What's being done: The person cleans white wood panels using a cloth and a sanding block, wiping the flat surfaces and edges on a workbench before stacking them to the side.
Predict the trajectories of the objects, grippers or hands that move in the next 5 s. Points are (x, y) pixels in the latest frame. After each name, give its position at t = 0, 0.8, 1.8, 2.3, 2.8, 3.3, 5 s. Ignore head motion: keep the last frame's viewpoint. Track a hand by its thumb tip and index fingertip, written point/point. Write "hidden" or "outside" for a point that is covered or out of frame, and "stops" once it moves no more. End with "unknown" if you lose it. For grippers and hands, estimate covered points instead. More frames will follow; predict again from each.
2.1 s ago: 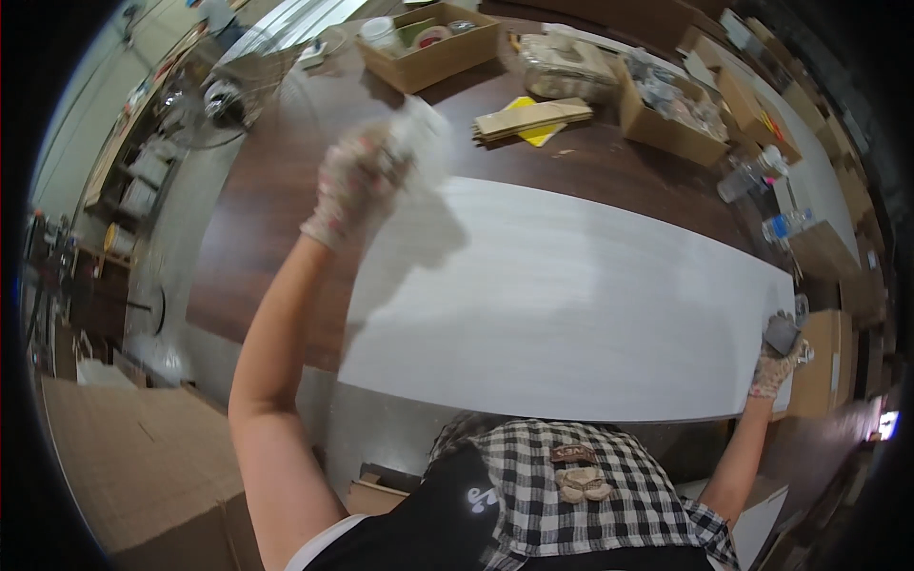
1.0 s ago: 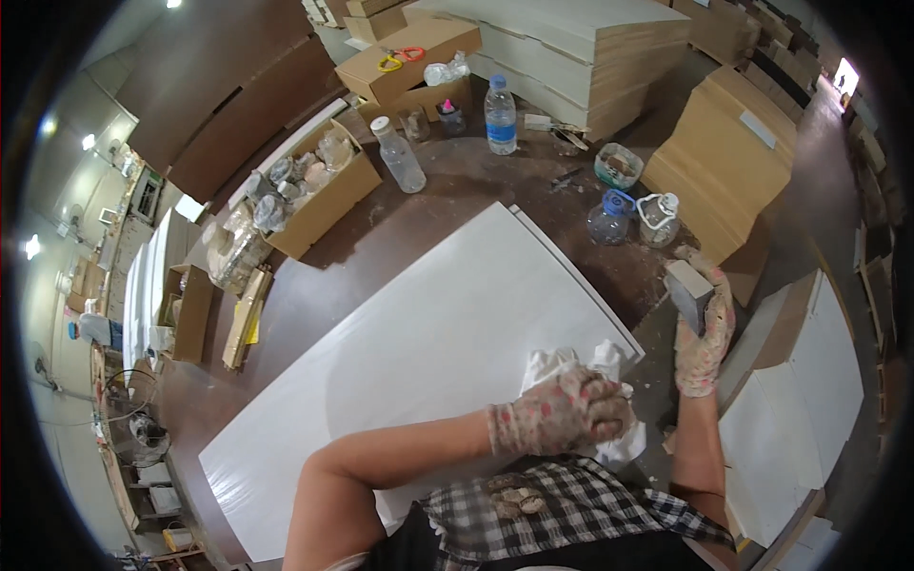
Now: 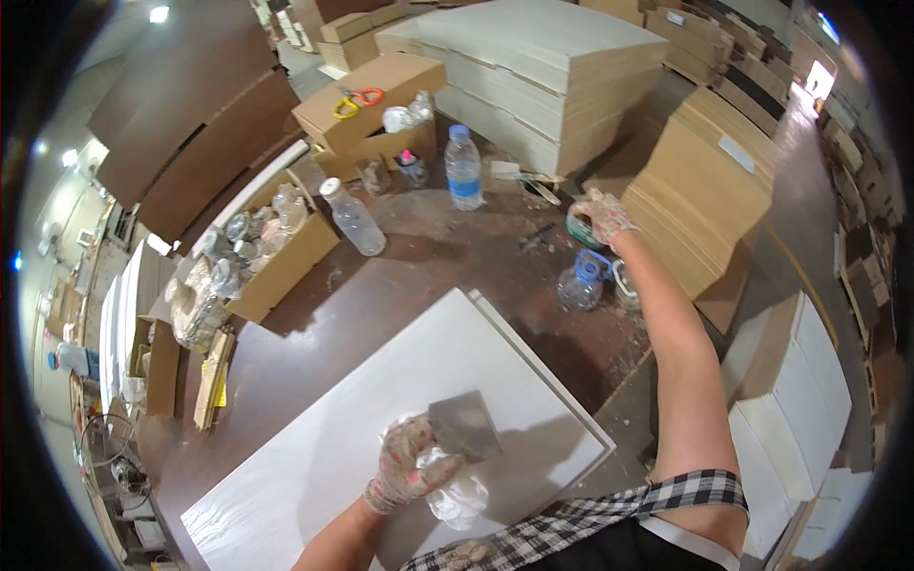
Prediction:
white cloth: (451, 492) (469, 476) outside outside outside outside outside
flat metal scraper: (464, 425) (485, 409) outside outside outside outside (466, 445)
small yellow and brown block: hidden (586, 196) outside outside outside outside (446, 411)
left hand: (463, 463)/(455, 444) (479, 444)/(474, 418) outside outside outside outside outside
right hand: (600, 221)/(583, 210) (603, 193)/(591, 183) outside outside outside outside/(315, 559) (462, 423)/(451, 401)

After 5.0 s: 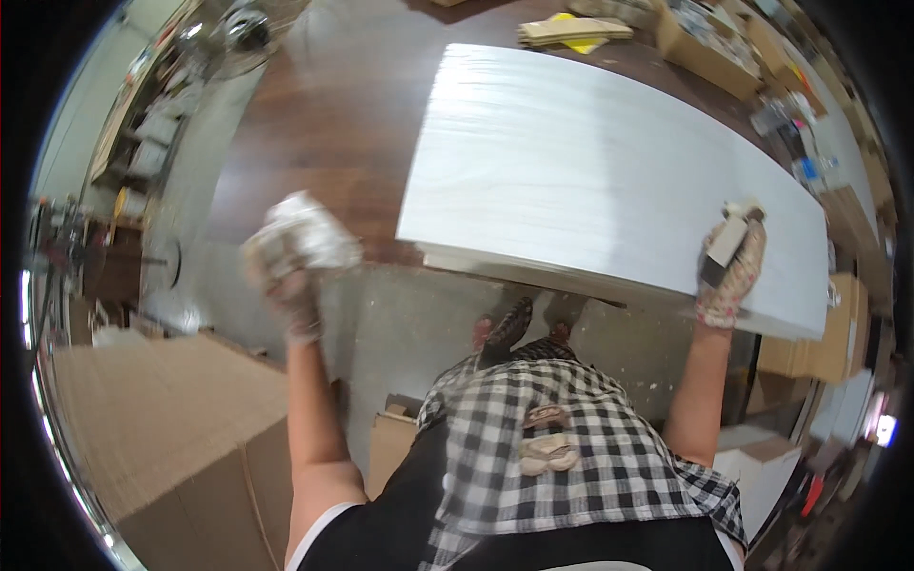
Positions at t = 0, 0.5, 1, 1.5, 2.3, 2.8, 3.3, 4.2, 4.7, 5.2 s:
white cloth: (308, 236) (493, 246) (763, 303) (781, 285) (781, 269) (738, 184) (755, 209) (760, 186) (778, 168) (687, 295)
flat metal scraper: (723, 248) (724, 253) (826, 311) (839, 344) (802, 297) (800, 273) (796, 228) (813, 227) (810, 306) (799, 355)
small yellow and brown block: (744, 213) (743, 201) (841, 280) (856, 318) (821, 279) (812, 237) (788, 187) (809, 181) (817, 266) (802, 312)
left hand: (298, 239)/(289, 232) (544, 301)/(541, 275) (776, 349)/(784, 334) (792, 336)/(798, 328) (774, 307)/(789, 300) (743, 169)/(728, 174) (758, 215)/(750, 211) (762, 190)/(758, 178) (777, 181)/(779, 164) (678, 343)/(699, 339)
right hand: (757, 229)/(746, 211) (760, 216)/(739, 200) (845, 296)/(835, 282) (840, 328)/(844, 321) (823, 289)/(824, 283) (812, 249)/(814, 233) (796, 190)/(789, 175) (816, 192)/(807, 178) (823, 276)/(820, 258) (802, 326)/(810, 296)

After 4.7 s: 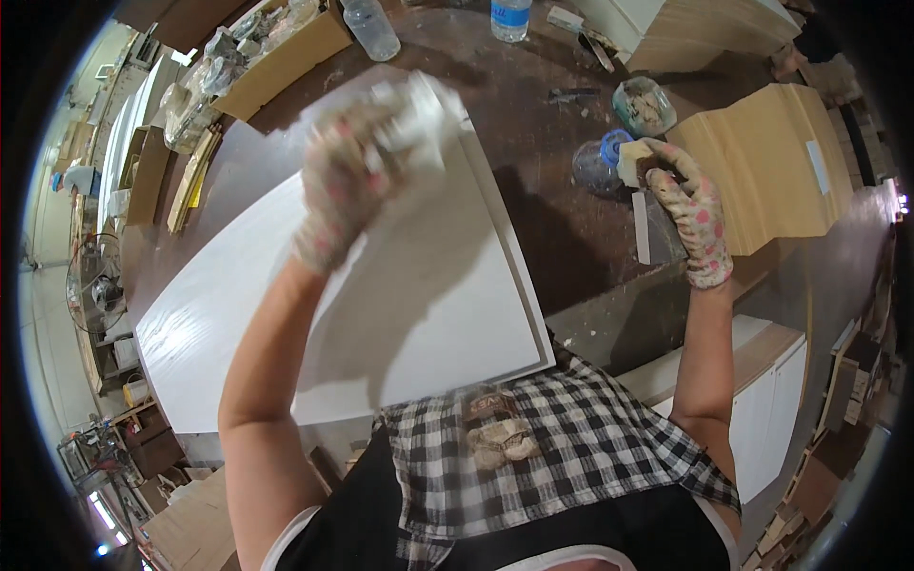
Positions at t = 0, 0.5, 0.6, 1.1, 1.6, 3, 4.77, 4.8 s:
white cloth: (407, 126) (368, 349) (360, 347) (394, 377) (394, 375) (383, 409) (478, 295) (478, 301)
flat metal scraper: (651, 228) (576, 357) (538, 383) (557, 342) (572, 307) (383, 398) (616, 357) (637, 354)
small yellow and brown block: (638, 163) (559, 288) (514, 327) (466, 319) (575, 241) (234, 295) (628, 261) (654, 259)
left hand: (416, 143)/(409, 118) (391, 390)/(395, 386) (382, 389)/(385, 382) (404, 410)/(408, 400) (405, 402)/(407, 393) (410, 443)/(406, 417) (498, 327)/(499, 287) (495, 336)/(499, 298)
right hand: (655, 171)/(641, 145) (568, 309)/(569, 256) (521, 349)/(525, 296) (481, 338)/(481, 289) (567, 263)/(586, 228) (240, 312)/(239, 281) (640, 305)/(656, 236) (662, 303)/(678, 237)

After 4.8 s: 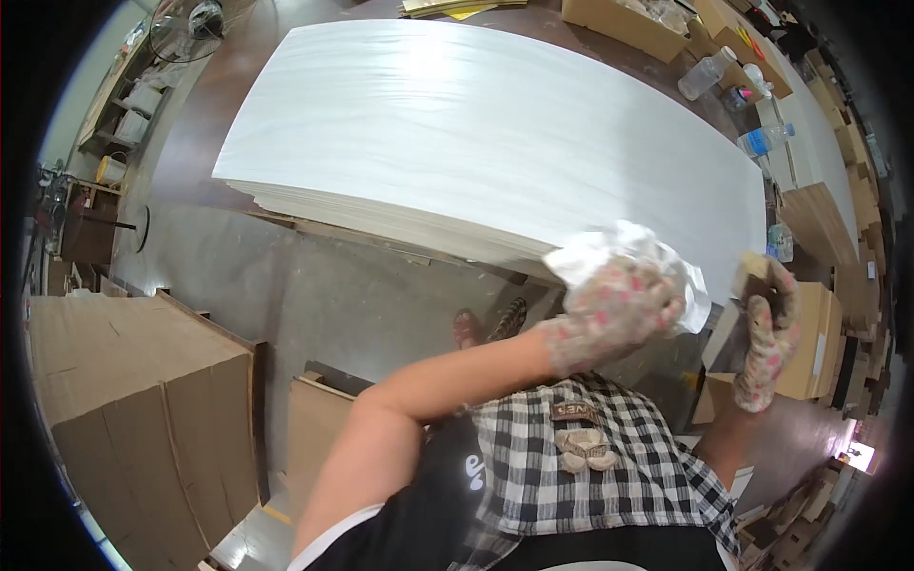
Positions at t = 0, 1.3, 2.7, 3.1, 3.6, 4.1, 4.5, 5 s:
white cloth: (631, 267) (650, 273) (540, 163) (462, 190) (224, 192) (233, 181) (246, 178) (264, 174)
flat metal scraper: (725, 338) (758, 338) (713, 212) hidden hidden hidden (799, 278) (799, 278)
small yellow and brown block: (753, 277) (779, 289) (701, 180) hidden hidden hidden hidden hidden
white wood panel: (521, 136) (521, 136) (521, 136) (521, 136) (467, 199) (466, 188) (575, 188) (564, 185)
left hand: (632, 298)/(649, 269) (652, 338)/(672, 323) (535, 181)/(544, 158) (483, 224)/(481, 196) (210, 175)/(215, 170) (227, 163)/(231, 175) (289, 120)/(286, 128) (296, 95)/(290, 111)
right hand: (754, 303)/(766, 270) (786, 301)/(790, 285) (692, 168)/(696, 162) (664, 229)/(665, 212) (764, 244)/(768, 239) (707, 185)/(710, 189) (802, 302)/(802, 303) (802, 258)/(801, 255)

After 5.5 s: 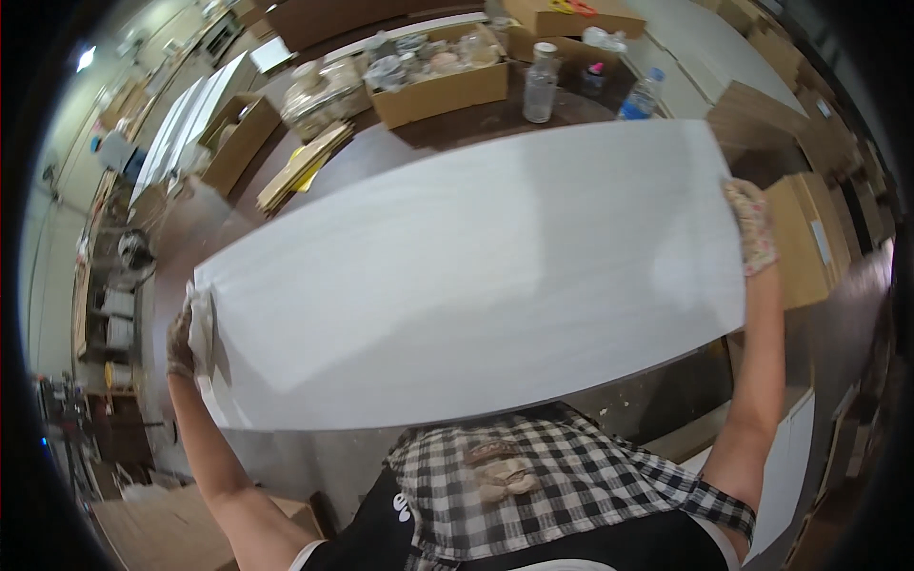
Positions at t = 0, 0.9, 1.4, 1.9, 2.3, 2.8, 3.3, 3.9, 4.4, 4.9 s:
white cloth: (201, 325) hidden hidden (201, 427) (274, 448) (297, 379) (294, 350) (331, 414) (374, 496) (359, 528)
white wood panel: (471, 285) (434, 329) (433, 309) (418, 313) (324, 363) (438, 271) (493, 251) (388, 293) (341, 330) (231, 391)
left hand: (181, 314)/(191, 313) (177, 403)/(182, 392) (196, 395)/(197, 391) (189, 424)/(195, 411) (233, 426)/(259, 417) (286, 348)/(308, 343) (310, 308)/(337, 307) (303, 399)/(317, 387) (345, 499)/(346, 486) (347, 512)/(328, 519)
right hand: (723, 183)/(721, 184) (717, 276)/(719, 269) (695, 296)/(694, 292) (612, 405)/(603, 394) (574, 409)/(528, 396) (538, 316)/(509, 312) (486, 319)/(475, 306) (540, 341)/(529, 341) (489, 310)/(488, 306) (308, 367)/(310, 375)

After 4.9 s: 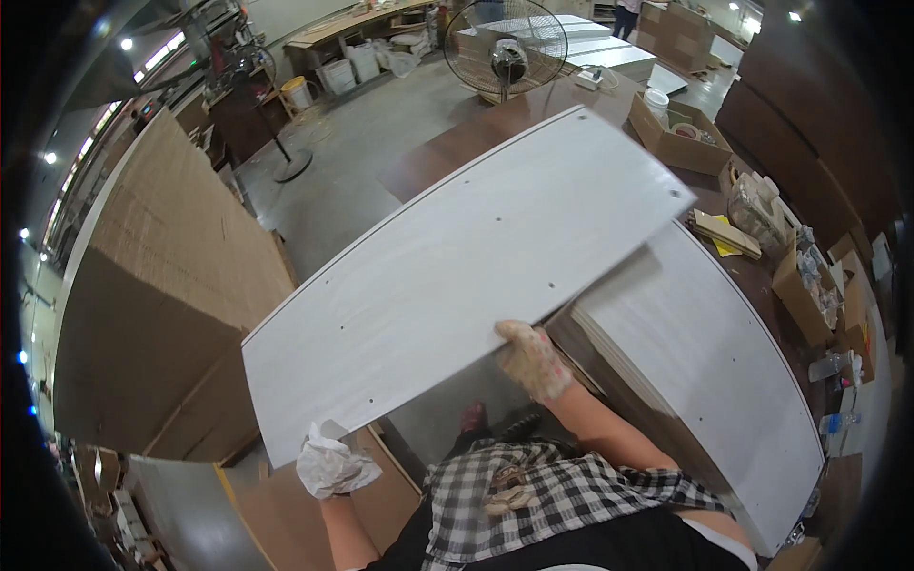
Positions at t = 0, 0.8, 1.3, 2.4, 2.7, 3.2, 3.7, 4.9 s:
white cloth: (334, 464) (393, 340) (420, 297) (725, 335) (816, 491) (839, 430) (770, 556) hidden
white wood panel: (443, 278) (426, 182) (475, 143) stops
left hand: (344, 441)/(319, 427) (412, 331)/(399, 317) (444, 292)/(431, 271) (637, 307)/(670, 274) (710, 360)/(740, 346) (808, 390)/(811, 359) (769, 558)/(778, 547) unknown
right hand: (500, 327)/(489, 331) (477, 257)/(468, 261) (535, 374)/(528, 377) (704, 363)/(728, 337) (797, 508)/(815, 503) (801, 461)/(829, 455) (799, 529)/(805, 522) (773, 413)/(786, 388)

